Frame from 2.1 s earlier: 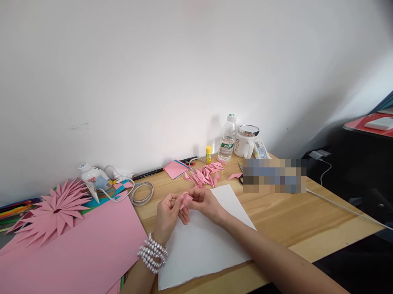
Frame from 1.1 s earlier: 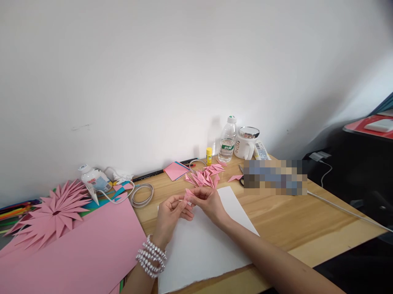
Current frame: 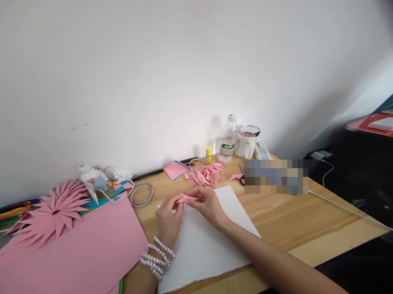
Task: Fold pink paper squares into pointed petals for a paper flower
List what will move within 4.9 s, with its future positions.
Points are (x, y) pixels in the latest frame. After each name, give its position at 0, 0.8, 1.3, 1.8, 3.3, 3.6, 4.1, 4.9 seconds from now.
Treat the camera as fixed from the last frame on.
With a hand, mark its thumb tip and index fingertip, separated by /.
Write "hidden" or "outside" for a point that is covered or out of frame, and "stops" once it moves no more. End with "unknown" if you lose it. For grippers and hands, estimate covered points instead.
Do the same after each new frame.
folded pink paper petal: (186, 198) (188, 196) (185, 198) (185, 197) (190, 208) (189, 207) (188, 205) (183, 198)
right hand: (186, 202)/(185, 195) (189, 197)/(187, 194) (189, 197)/(188, 197) (187, 200)/(186, 200) (189, 202)/(188, 205) (188, 203)/(190, 206) (185, 207)/(188, 208) (185, 204)/(186, 196)

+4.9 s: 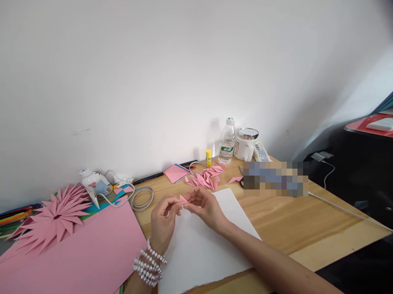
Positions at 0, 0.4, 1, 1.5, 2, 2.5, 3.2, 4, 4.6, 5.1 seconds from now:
folded pink paper petal: (184, 201) (183, 204) (185, 206) (183, 209) (185, 205) (188, 202) (189, 200) (189, 203) (189, 200) (187, 203)
left hand: (180, 203)/(181, 206) (180, 204)/(178, 202) (182, 206)/(181, 206) (181, 207)/(184, 214) (181, 203)/(181, 207) (184, 202)/(184, 203) (185, 205)/(187, 206) (188, 205)/(187, 210) (186, 204)/(187, 204) (188, 204)/(187, 211)
right hand: (185, 207)/(187, 198) (186, 206)/(183, 205) (188, 207)/(184, 205) (186, 209)/(183, 211) (185, 206)/(185, 204) (186, 205)/(185, 201) (189, 202)/(190, 198) stops

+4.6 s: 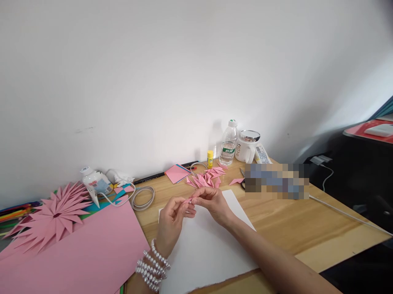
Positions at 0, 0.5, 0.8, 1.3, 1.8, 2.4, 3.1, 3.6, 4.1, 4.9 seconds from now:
folded pink paper petal: (191, 201) (189, 204) (189, 204) (188, 201) (198, 185) (229, 177) stops
pink paper square: (176, 173) (176, 173) (176, 173) (176, 173) (176, 173) (176, 173) (176, 173) (174, 173) (172, 169) (173, 196)
left hand: (189, 204)/(189, 205) (190, 204)/(189, 212) (192, 205)/(192, 208) (188, 203)/(188, 205) (181, 198)/(177, 194) (171, 197)/(171, 198) (173, 201)/(172, 198) (180, 203)/(175, 200) (178, 203)/(174, 201) (171, 194)/(174, 190)
right hand: (194, 201)/(194, 200) (192, 202)/(193, 200) (191, 200)/(190, 199) (191, 198)/(192, 198) (196, 191)/(196, 192) (190, 204)/(187, 205) (175, 186)/(171, 183) (176, 181)/(176, 183) (180, 171)/(179, 171) (183, 204)/(185, 203)

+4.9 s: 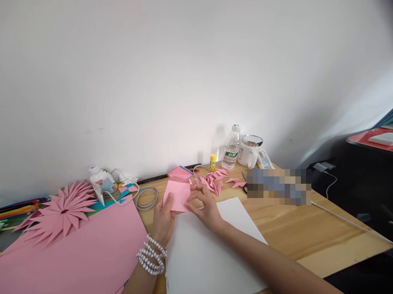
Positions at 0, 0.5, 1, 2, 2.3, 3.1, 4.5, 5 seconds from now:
pink paper square: (177, 196) (185, 198) (192, 192) (186, 199) (180, 201) (186, 195) (186, 202) (186, 201)
left hand: (175, 194)/(178, 190) (179, 196)/(181, 196) (186, 200)/(184, 190) (176, 195)/(177, 187) (175, 197)/(176, 193) (183, 199)/(182, 190) (182, 199)/(184, 197) (181, 198)/(184, 195)
right hand: (187, 205)/(188, 203) (195, 197)/(191, 192) (197, 196)/(193, 189) (188, 205)/(188, 195) (186, 225)/(181, 196) (192, 197)/(195, 197) (190, 202)/(188, 199) (190, 201)/(191, 201)

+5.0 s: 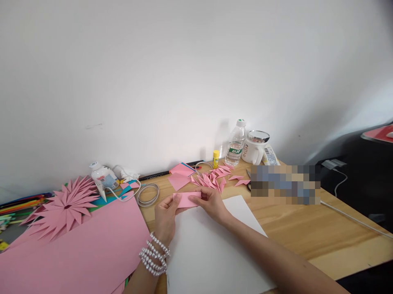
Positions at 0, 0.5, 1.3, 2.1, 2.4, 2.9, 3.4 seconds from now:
left hand: (181, 196)/(185, 193) (182, 195)/(185, 193) (181, 196)/(185, 193) (181, 196)/(183, 194) (182, 196)/(183, 194) (182, 197)/(183, 194) (187, 202)/(186, 203)

